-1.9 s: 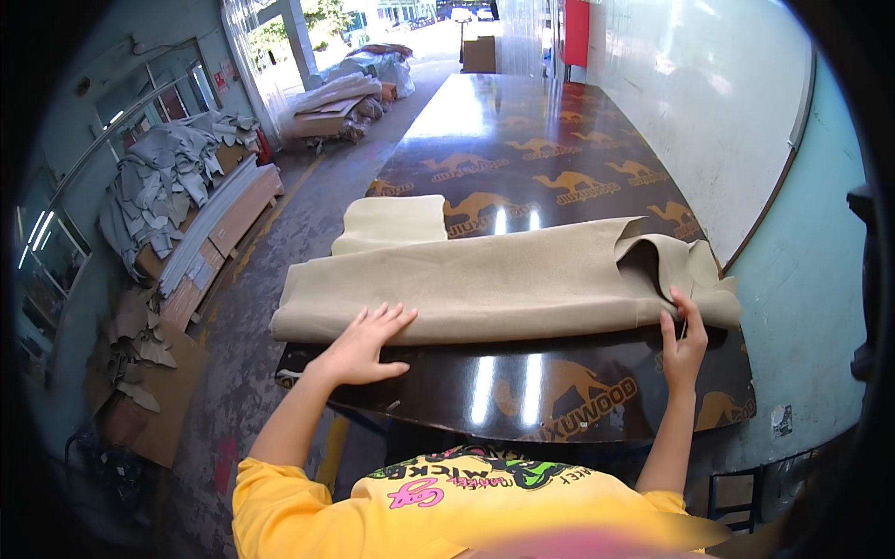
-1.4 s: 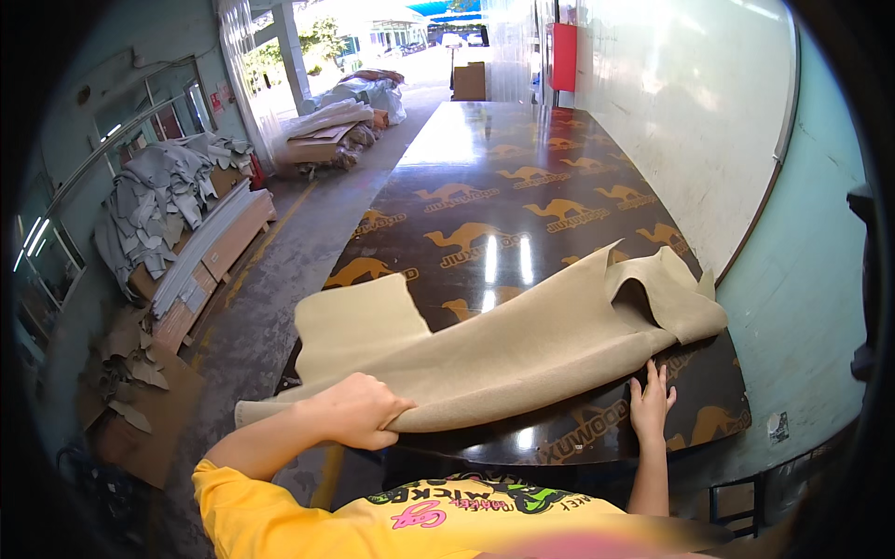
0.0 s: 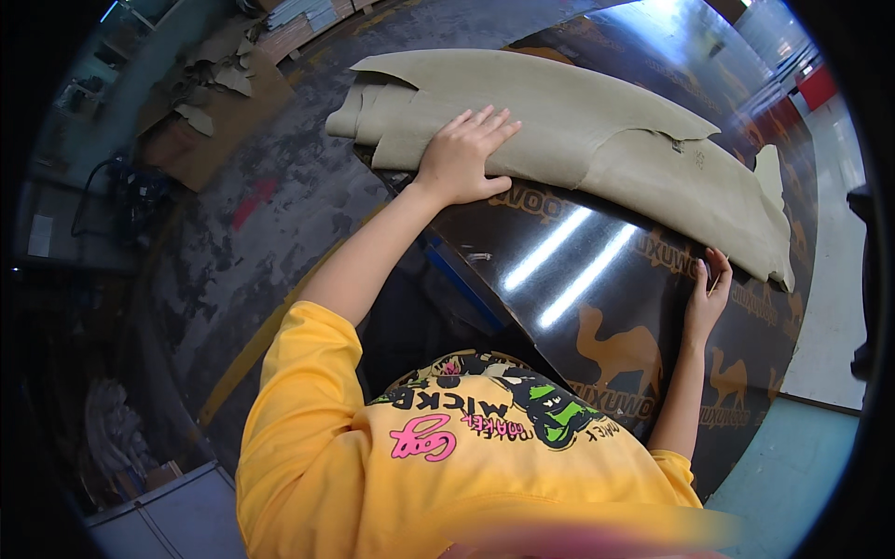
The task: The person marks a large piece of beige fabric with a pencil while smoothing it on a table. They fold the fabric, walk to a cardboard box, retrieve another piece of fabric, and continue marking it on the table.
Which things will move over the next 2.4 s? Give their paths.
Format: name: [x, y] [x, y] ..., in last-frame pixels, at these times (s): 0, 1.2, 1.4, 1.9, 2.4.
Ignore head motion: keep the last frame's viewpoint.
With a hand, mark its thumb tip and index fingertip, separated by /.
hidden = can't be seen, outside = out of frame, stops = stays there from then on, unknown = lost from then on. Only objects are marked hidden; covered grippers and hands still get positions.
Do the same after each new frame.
beige leather sheet: [573, 140] [436, 141] [412, 94] [247, 129] [157, 35]
left hand: [504, 174]/[520, 122] [342, 163]/[350, 162] [314, 124]/[320, 126] [212, 162]/[215, 160] [155, 87]/[157, 99]
right hand: [704, 262]/[714, 250] [642, 100]/[654, 109] [554, 56]/[568, 62] [311, 74]/[313, 77] [164, 5]/outside

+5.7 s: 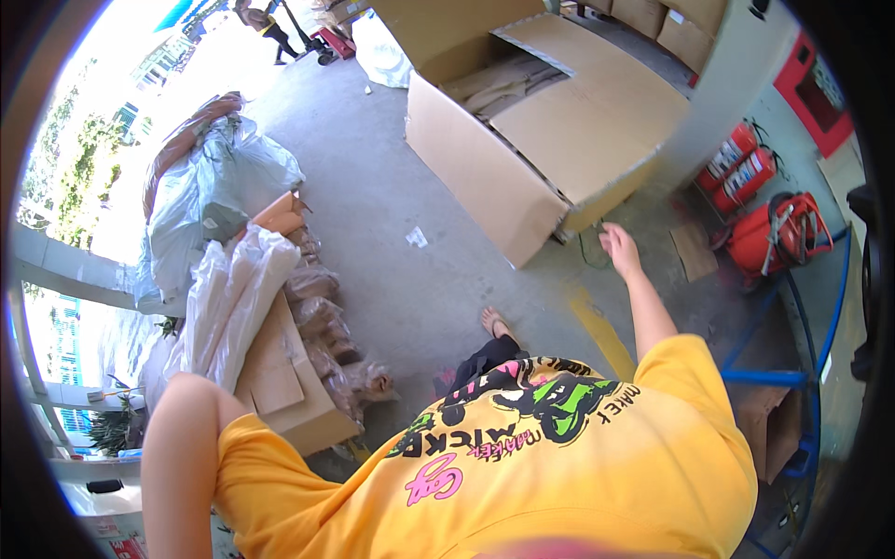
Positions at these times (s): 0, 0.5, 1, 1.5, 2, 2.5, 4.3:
beige leather sheet: hidden hidden [485, 86] [485, 86] [485, 86] [478, 88] [295, 34]
right hand: [609, 241]/[603, 238] [563, 317]/[565, 327] [441, 97]/[445, 97] [443, 119]/[459, 121] [481, 119]/[500, 128] [483, 118]/[494, 129] [206, 90]/[195, 88]

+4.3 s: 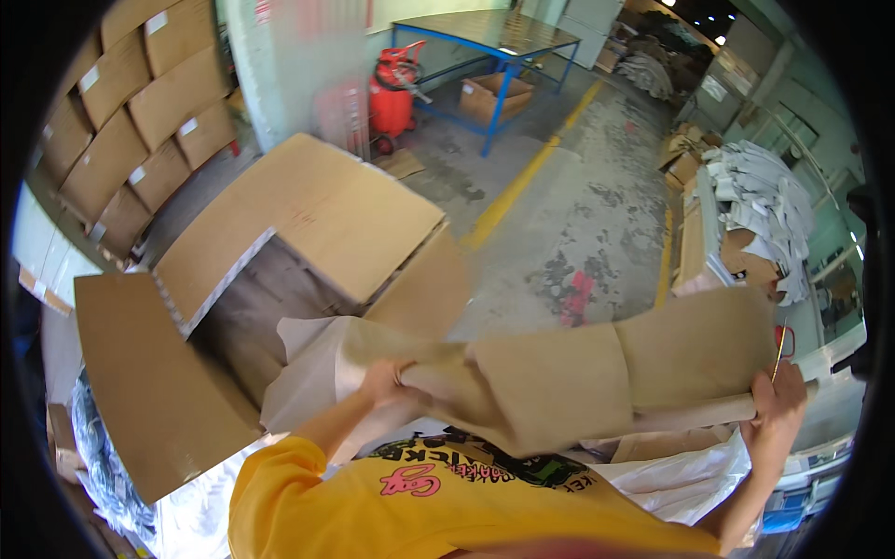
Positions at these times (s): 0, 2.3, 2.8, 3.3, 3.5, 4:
beige leather sheet: [545, 380] [506, 45] [502, 43] [508, 38] stops
thin gold marking pencil: [778, 356] [559, 25] [504, 45] [538, 37] [549, 52] [518, 40]
left hand: [418, 392]/[415, 367] [482, 32]/[468, 38] [474, 51]/[470, 53] [448, 57]/[442, 59] [451, 63]/[441, 61] [492, 56]/[480, 52]
right hand: [740, 398]/[762, 394] [551, 30]/[550, 25] [506, 54]/[502, 46] [541, 40]/[539, 39] [545, 52]/[547, 50] [515, 44]/[516, 42]

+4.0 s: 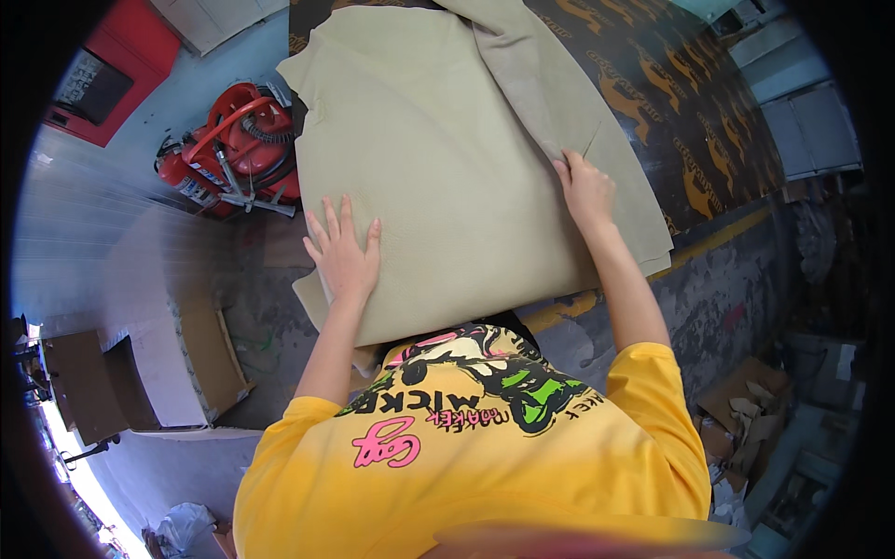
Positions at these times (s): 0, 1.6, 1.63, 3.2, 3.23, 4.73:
beige leather sheet: [454, 175] [544, 137] [543, 139] [597, 129] [602, 128] [692, 110]
thin gold marking pencil: [587, 148] [716, 100] [710, 99] [732, 122] [740, 119] hidden
left hand: [374, 222]/[340, 196] [286, 229]/[284, 250] [286, 228]/[284, 250] [414, 145]/[369, 143] [411, 146]/[367, 143] [733, 115]/[726, 103]
right hand: [558, 159]/[574, 149] [706, 125]/[708, 108] [697, 130]/[698, 112] [713, 134]/[712, 133] [723, 128]/[723, 128] [742, 298]/[739, 297]

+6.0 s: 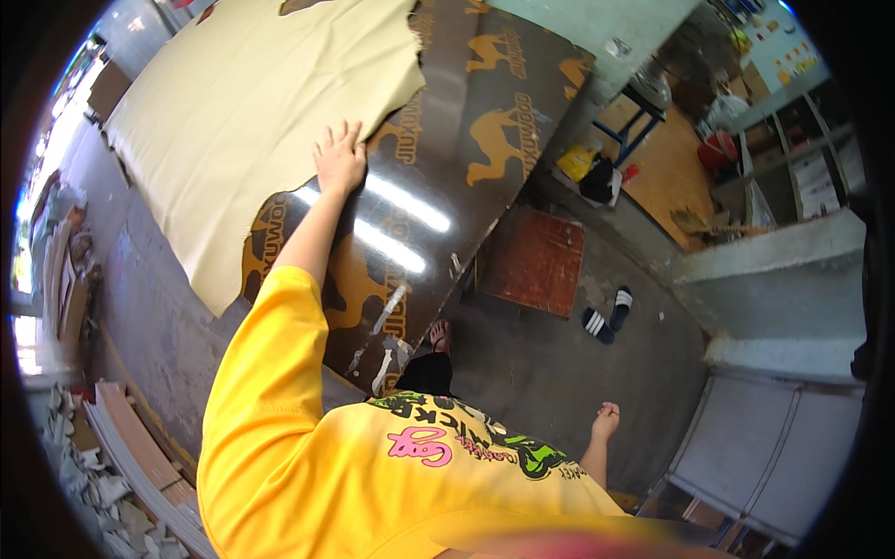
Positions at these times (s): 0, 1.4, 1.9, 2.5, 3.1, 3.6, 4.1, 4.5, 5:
beige leather sheet: [259, 112] [315, 100] [399, 139] [395, 149] stops
thin gold marking pencil: hidden [423, 71] [547, 106] [504, 80] [503, 81] [500, 86] [498, 92] [496, 89] [514, 74]
left hand: [361, 144]/[356, 121] [361, 145]/[358, 131] [498, 196]/[490, 162] [331, 240]/[352, 241] [311, 268]/[350, 245] [318, 321]/[354, 264] [316, 330]/[303, 241] [318, 322]/[297, 245] [339, 279]/[314, 239]
right hand: [608, 403]/[602, 403] [430, 79]/[427, 78] [547, 117]/[537, 108] [494, 82]/[481, 77] [492, 82]/[480, 77] [492, 88]/[480, 84] [498, 98]/[484, 93] [495, 96]/[480, 91] [512, 72]/[495, 76]

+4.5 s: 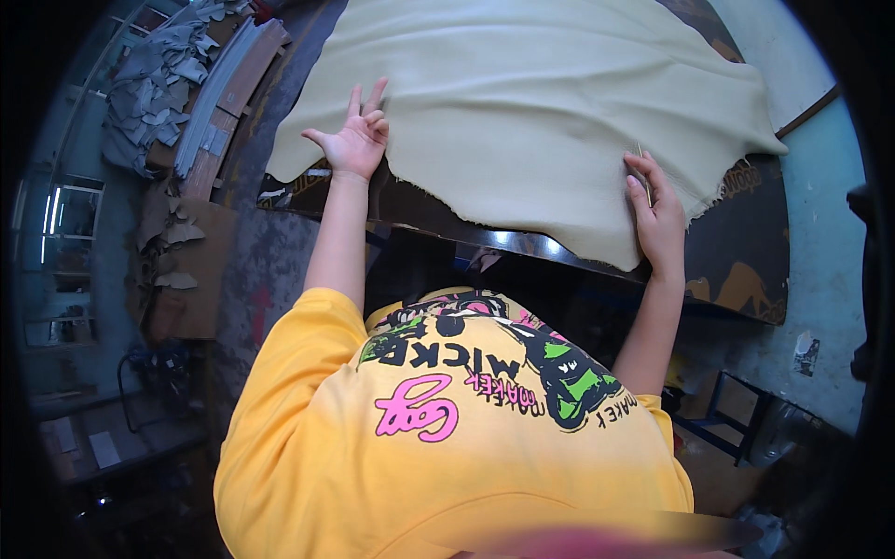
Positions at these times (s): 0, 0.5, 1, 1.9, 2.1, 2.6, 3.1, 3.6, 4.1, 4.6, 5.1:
thin gold marking pencil: [646, 177] [681, 189] [669, 185] [671, 176] [722, 175] [678, 210] [669, 227] [599, 42] [522, 94] [561, 120] [530, 139]
left hand: [294, 132]/[357, 84] [304, 120]/[356, 89] [356, 174]/[356, 151] [351, 176]/[354, 158] [350, 177]/[352, 160] [349, 176]/[353, 160] [355, 175]/[356, 159] [372, 172]/[366, 157] [434, 184]/[412, 136] [476, 247]/[457, 195] [483, 243]/[463, 201]
right hand: [633, 179]/[632, 159] [679, 182]/[664, 166] [659, 176]/[654, 175] [662, 172]/[661, 172] [712, 169]/[710, 170] [667, 202]/[663, 204] [666, 211]/[657, 215] [569, 32]/[552, 27] [507, 90]/[498, 71] [544, 116]/[527, 101] [518, 137]/[516, 141]

